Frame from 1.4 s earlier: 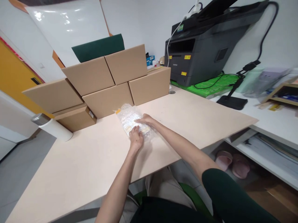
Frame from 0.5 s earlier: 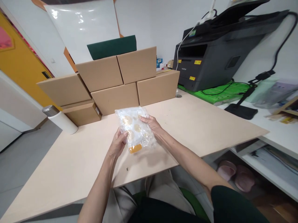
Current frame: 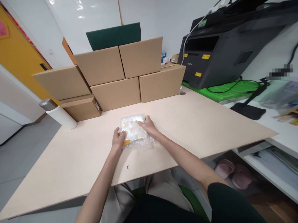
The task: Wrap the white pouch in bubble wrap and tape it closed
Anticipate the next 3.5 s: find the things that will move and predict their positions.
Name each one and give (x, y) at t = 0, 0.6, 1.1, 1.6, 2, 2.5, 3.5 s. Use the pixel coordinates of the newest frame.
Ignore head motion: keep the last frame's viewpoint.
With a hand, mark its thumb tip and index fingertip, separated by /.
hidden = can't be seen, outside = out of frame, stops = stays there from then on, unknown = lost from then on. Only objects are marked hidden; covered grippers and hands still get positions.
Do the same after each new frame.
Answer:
white pouch with yellow dots: (134, 129) (135, 128) (135, 128) (138, 126) (130, 124) (130, 126) (115, 138)
bubble wrap sheet with orange tape: (136, 132) (138, 131) (138, 131) (139, 128) (134, 122) (132, 123) (129, 126)
left hand: (126, 131)/(121, 127) (137, 139)/(141, 130) (147, 145)/(146, 130) (143, 136)/(145, 131) (126, 130)/(125, 125) (126, 134)/(125, 127) (118, 153)/(114, 145)
right hand: (137, 121)/(142, 118) (141, 118)/(139, 116) (141, 118)/(138, 115) (150, 110)/(148, 111) (146, 111)/(141, 112) (139, 123)/(138, 118) (149, 125)/(150, 121)

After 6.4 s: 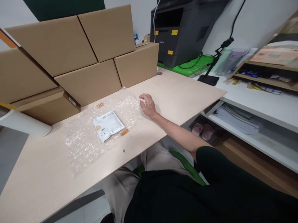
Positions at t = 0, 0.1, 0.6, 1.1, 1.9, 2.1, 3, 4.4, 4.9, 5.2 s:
white pouch with yellow dots: (109, 125) (109, 125) (109, 127) (102, 125) (86, 145) (85, 146) (106, 126) (113, 115) (125, 105) (126, 104)
bubble wrap sheet with orange tape: (104, 127) (104, 127) (104, 127) (104, 127) (107, 128) (106, 127) (113, 114) (123, 106) (129, 102) (126, 99)
right hand: (141, 102)/(138, 99) (135, 106)/(132, 103) (119, 120)/(115, 117) unknown

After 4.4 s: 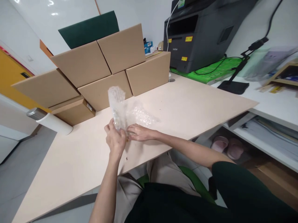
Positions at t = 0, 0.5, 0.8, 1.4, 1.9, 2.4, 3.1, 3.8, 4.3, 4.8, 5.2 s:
white pouch with yellow dots: (120, 123) (131, 114) (133, 112) (135, 114) (132, 130) (130, 125) (129, 122) (129, 123) (128, 123) (130, 127) (131, 129)
bubble wrap sheet with orange tape: (128, 115) (135, 111) (133, 109) (133, 110) (131, 130) (130, 127) (130, 124) (131, 124) (128, 123) (127, 124) (126, 122)
left hand: (120, 129)/(112, 120) (135, 121)/(133, 111) (145, 123)/(138, 115) (138, 125)/(136, 121) (109, 119)/(118, 113) (116, 122)/(116, 117) (132, 125)/(125, 118) (126, 123)/(118, 117) (116, 122)/(115, 127) (114, 121)/(112, 116) (117, 122)/(111, 115)
right hand: (128, 138)/(127, 137) (144, 111)/(144, 112) (132, 111)/(133, 109) (133, 113)/(136, 111) (133, 124)/(132, 121) (131, 115)/(134, 113) (131, 114)/(132, 109) (132, 113)/(134, 106) (132, 111)/(137, 112) (134, 107)/(131, 108) (130, 112)/(129, 117)

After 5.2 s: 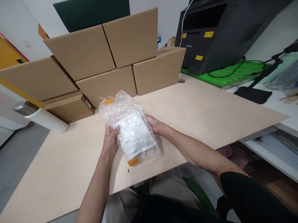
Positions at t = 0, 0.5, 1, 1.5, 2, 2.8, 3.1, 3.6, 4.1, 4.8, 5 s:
white pouch with yellow dots: (135, 134) (137, 131) (119, 128) (119, 126) (129, 126) (131, 130) (122, 129) (105, 146) (104, 146) (115, 136) (125, 132)
bubble wrap sheet with orange tape: (131, 128) (135, 124) (135, 121) (136, 118) (141, 120) (136, 127) (136, 126) (134, 128) (133, 128) (136, 124) (140, 124)
left hand: (120, 125)/(113, 116) (154, 151)/(143, 123) (106, 130)/(102, 125) (118, 134)/(118, 130) (107, 138)/(109, 137) (101, 160)/(89, 157) (101, 160)/(95, 158) (94, 163)/(95, 160) (92, 162)/(95, 161) (121, 141)/(116, 133) (139, 137)/(141, 130)
right hand: (135, 114)/(133, 119) (133, 121)/(134, 118) (145, 106)/(146, 106) (149, 104)/(149, 105) (158, 103)/(159, 103) (137, 126)/(140, 121) (127, 124)/(129, 122) (116, 139)/(118, 136) (118, 137)/(118, 137) (121, 131)/(120, 130) (136, 111)/(135, 109)

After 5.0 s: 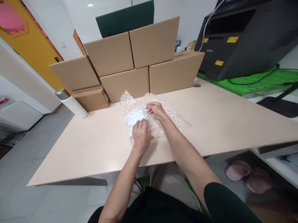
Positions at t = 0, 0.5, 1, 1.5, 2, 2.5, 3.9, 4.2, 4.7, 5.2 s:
white pouch with yellow dots: (136, 122) (139, 123) (135, 126) (129, 129) (129, 129) (145, 118) (152, 131) (145, 125) (140, 121) (140, 120)
bubble wrap sheet with orange tape: (149, 118) (151, 117) (147, 117) (142, 119) (146, 122) (149, 114) (155, 131) (147, 127) (142, 123) (143, 123)
left hand: (147, 129)/(149, 123) (131, 130)/(126, 126) (131, 129)/(127, 127) (125, 133)/(120, 130) (125, 132)/(120, 129) (154, 124)/(141, 113) (133, 119)/(139, 114) (114, 124)/(137, 118) (131, 116)/(127, 115) (145, 127)/(137, 115)
right hand: (147, 106)/(147, 105) (142, 114)/(140, 116) (163, 103)/(162, 101) (150, 108)/(151, 116) (168, 108)/(166, 104) (153, 110)/(144, 119) (156, 124)/(153, 120) (150, 113)/(150, 109) (143, 110)/(150, 110) (143, 111)/(148, 109)

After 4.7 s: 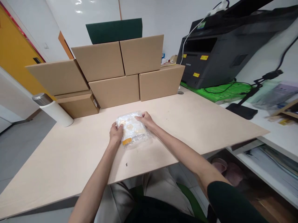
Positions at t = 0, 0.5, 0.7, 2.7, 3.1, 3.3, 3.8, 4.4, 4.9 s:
white pouch with yellow dots: (131, 127) (132, 126) (132, 126) (118, 127) (129, 129) (129, 129) (131, 129) (114, 112) (108, 140)
left hand: (122, 122)/(118, 122) (137, 133)/(128, 121) (136, 132)/(128, 121) unknown
right hand: (135, 116)/(142, 116) (135, 117)/(140, 115) (135, 117)/(140, 119) (144, 112)/(147, 112) (156, 112)/(158, 113) (157, 115)/(158, 116) (157, 116)/(158, 117) (157, 117)/(158, 117) (158, 111)/(160, 110)

